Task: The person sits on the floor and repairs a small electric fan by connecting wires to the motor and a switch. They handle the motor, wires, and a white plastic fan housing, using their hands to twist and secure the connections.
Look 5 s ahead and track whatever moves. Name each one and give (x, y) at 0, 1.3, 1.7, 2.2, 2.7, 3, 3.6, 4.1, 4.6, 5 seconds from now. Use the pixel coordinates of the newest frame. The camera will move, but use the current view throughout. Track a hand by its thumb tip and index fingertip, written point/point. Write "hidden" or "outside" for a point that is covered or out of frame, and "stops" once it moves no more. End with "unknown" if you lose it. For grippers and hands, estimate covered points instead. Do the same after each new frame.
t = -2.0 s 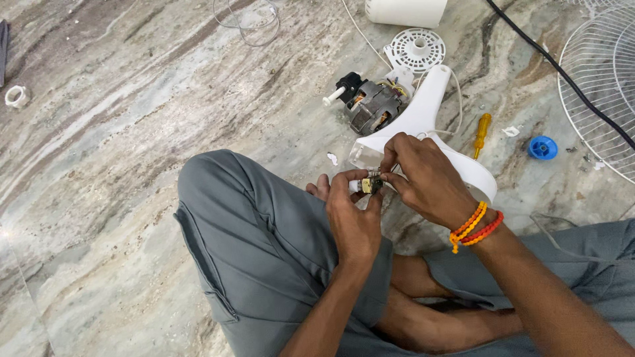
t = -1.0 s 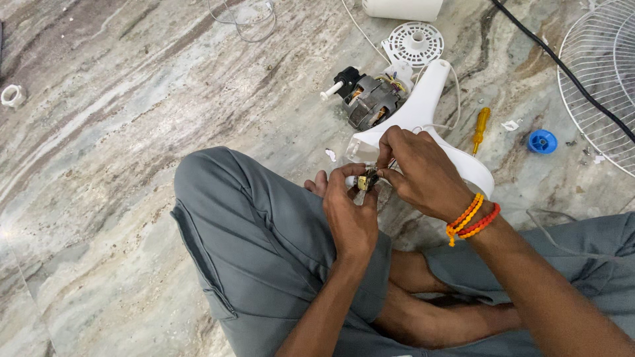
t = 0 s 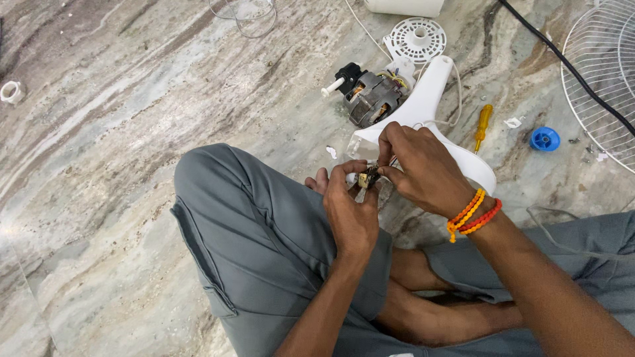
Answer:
left hand: (377, 188)/(366, 169) (373, 180)/(375, 177) (373, 169)/(373, 171) (375, 166)/(374, 172) (376, 168)/(373, 174) (375, 169)/(373, 172) (374, 172)/(371, 175) (375, 165)/(372, 170) (383, 189)/(368, 167) (378, 186)/(362, 161)

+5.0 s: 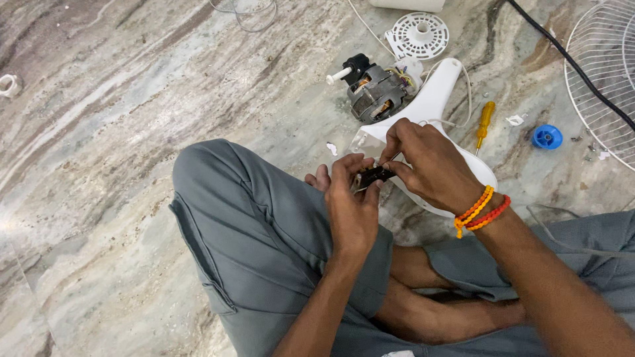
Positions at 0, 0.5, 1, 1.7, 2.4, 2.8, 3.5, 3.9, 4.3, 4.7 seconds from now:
right hand: (388, 167)/(394, 145) (386, 166)/(392, 146) (384, 164)/(391, 142) (382, 164)/(392, 141) (397, 170)/(393, 147) (393, 170)/(395, 146) (390, 169)/(389, 158) stops

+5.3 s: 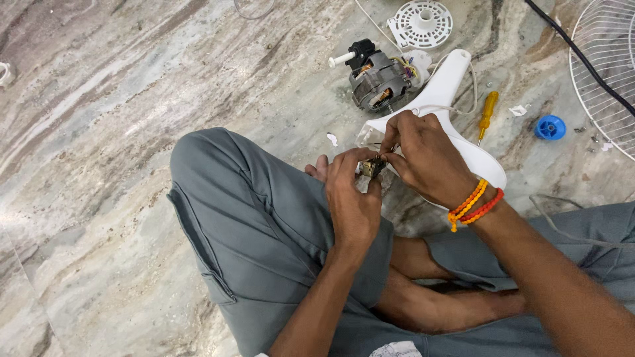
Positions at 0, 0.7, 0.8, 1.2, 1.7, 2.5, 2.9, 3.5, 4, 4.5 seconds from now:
small black rotary switch with white knob: (371, 168) (383, 174) (385, 176) (391, 179) (393, 181) (398, 184) stops
white plastic fan housing: (435, 107) (435, 107) (435, 107) (435, 107) (435, 107) (435, 107) (435, 107) (435, 107) (435, 107) (439, 121)
left hand: (378, 178)/(373, 154) (371, 161)/(377, 159) (372, 162)/(379, 161) (378, 170)/(383, 169) (377, 169)/(384, 168) (382, 171)/(390, 174) (383, 178)/(393, 176) (390, 175)/(394, 177) (390, 173)/(395, 179) (390, 176)/(395, 182)
right hand: (387, 160)/(392, 138) (389, 162)/(395, 144) (390, 164)/(397, 143) (392, 166)/(395, 146) (399, 167)/(400, 145) (404, 170)/(405, 150) (401, 172)/(405, 153) (405, 170)/(409, 148) (406, 172)/(407, 149) (410, 176)/(406, 161)

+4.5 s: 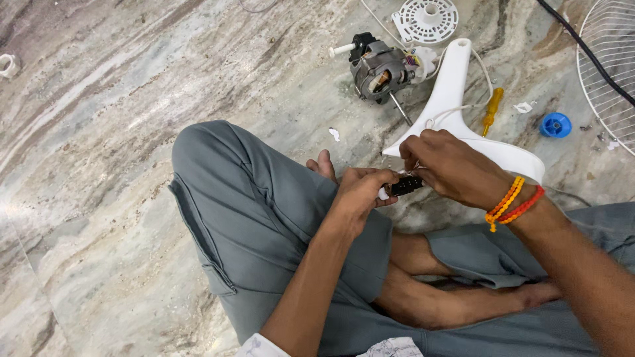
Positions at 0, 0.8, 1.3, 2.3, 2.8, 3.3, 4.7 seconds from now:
grey-white electrical wire: (442, 114) (441, 116) (443, 117) (444, 118) (441, 117) (441, 120) (436, 137)
left hand: (394, 174)/(399, 181) (410, 189)/(407, 184) (403, 181)/(395, 182) (407, 185)/(397, 184) (416, 196)/(395, 188) (388, 175)/(399, 171) (391, 182)/(396, 177)
right hand: (414, 174)/(410, 159) (412, 175)/(409, 152) (410, 174)/(413, 149) (409, 175)/(412, 152) (406, 176)/(407, 154) (407, 177)/(409, 155) (424, 191)/(424, 186)

